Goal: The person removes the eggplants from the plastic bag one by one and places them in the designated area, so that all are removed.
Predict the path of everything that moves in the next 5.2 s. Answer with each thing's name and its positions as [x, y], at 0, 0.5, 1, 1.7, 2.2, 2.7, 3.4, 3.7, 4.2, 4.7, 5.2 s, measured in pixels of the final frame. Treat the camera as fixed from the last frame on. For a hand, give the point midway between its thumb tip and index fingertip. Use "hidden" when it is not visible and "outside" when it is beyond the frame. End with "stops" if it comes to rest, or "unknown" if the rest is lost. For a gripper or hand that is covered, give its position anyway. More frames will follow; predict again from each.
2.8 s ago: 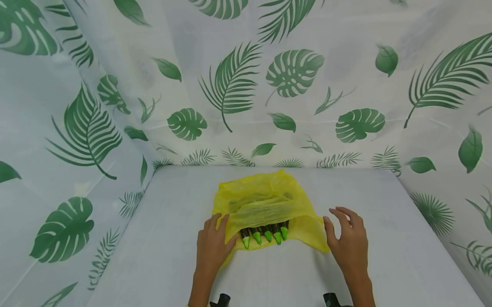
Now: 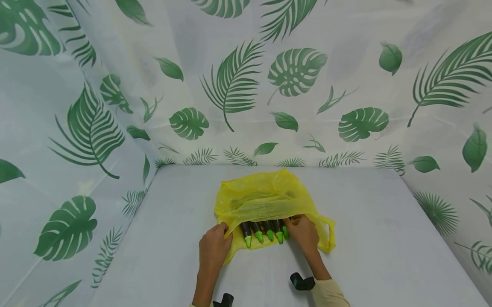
dark purple eggplant: [282, 222] [283, 222] [285, 221] [289, 222] [294, 221] [295, 227] [294, 242] [298, 236] [330, 209] [346, 208] [339, 212]
right hand: [296, 218] [296, 221] [299, 220] [299, 217] [302, 219] [304, 229] [302, 247] [308, 240] [338, 214] [354, 211] [348, 216]

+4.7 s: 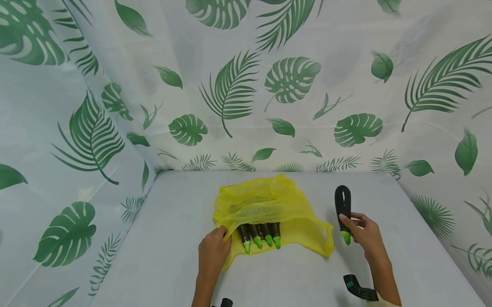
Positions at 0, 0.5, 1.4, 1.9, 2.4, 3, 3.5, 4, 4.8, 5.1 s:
dark purple eggplant: [344, 211] [337, 215] stops
right hand: [352, 214] [346, 220] [345, 216] [345, 215] [345, 217] [344, 217] [346, 217] [352, 205] [306, 214] [288, 239]

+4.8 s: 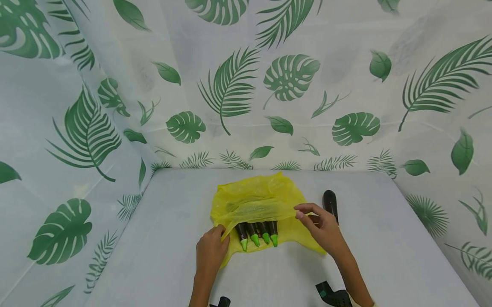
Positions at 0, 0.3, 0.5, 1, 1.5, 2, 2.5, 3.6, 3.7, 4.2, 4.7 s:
dark purple eggplant: [271, 225] [271, 225] [271, 225] [271, 225] [272, 225] [271, 224] [272, 224] [279, 225] [280, 224] [282, 233] [276, 244]
right hand: [304, 212] [286, 237] [285, 238] [287, 230] [283, 227] [281, 226] [280, 226] [290, 226] [291, 227] [293, 241] [292, 254]

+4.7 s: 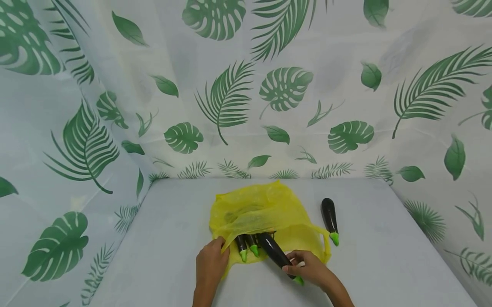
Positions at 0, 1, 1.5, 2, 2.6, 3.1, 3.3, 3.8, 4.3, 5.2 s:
dark purple eggplant: [275, 252] [315, 221] [344, 220] [346, 222] [347, 222] [346, 221] [345, 220] [342, 218] stops
right hand: [292, 263] [327, 232] [354, 228] [356, 228] [358, 227] [357, 226] [356, 226] [353, 224] [352, 223] [358, 225]

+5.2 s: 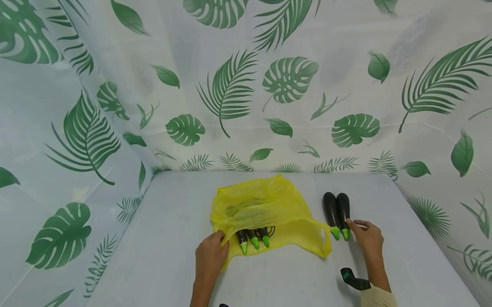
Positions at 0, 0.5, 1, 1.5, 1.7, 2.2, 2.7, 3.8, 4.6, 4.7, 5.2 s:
dark purple eggplant: [262, 231] [262, 231] [262, 231] [262, 231] [262, 231] [262, 231] [262, 230] [263, 229] [268, 229] [269, 229] [273, 229]
right hand: [360, 220] [363, 211] [340, 206] [304, 231] [292, 239] [279, 233] [274, 232] [275, 231] [279, 231] [280, 232] [285, 234]

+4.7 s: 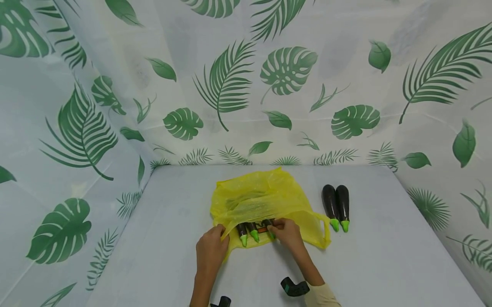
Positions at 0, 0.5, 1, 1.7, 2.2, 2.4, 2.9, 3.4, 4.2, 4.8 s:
dark purple eggplant: [268, 223] [272, 223] [276, 226] [276, 231] [276, 240] [275, 244] [281, 244] [309, 220] [354, 201] [360, 204]
right hand: [279, 225] [284, 227] [288, 232] [286, 239] [285, 249] [284, 255] [293, 256] [318, 232] [360, 212] [369, 212]

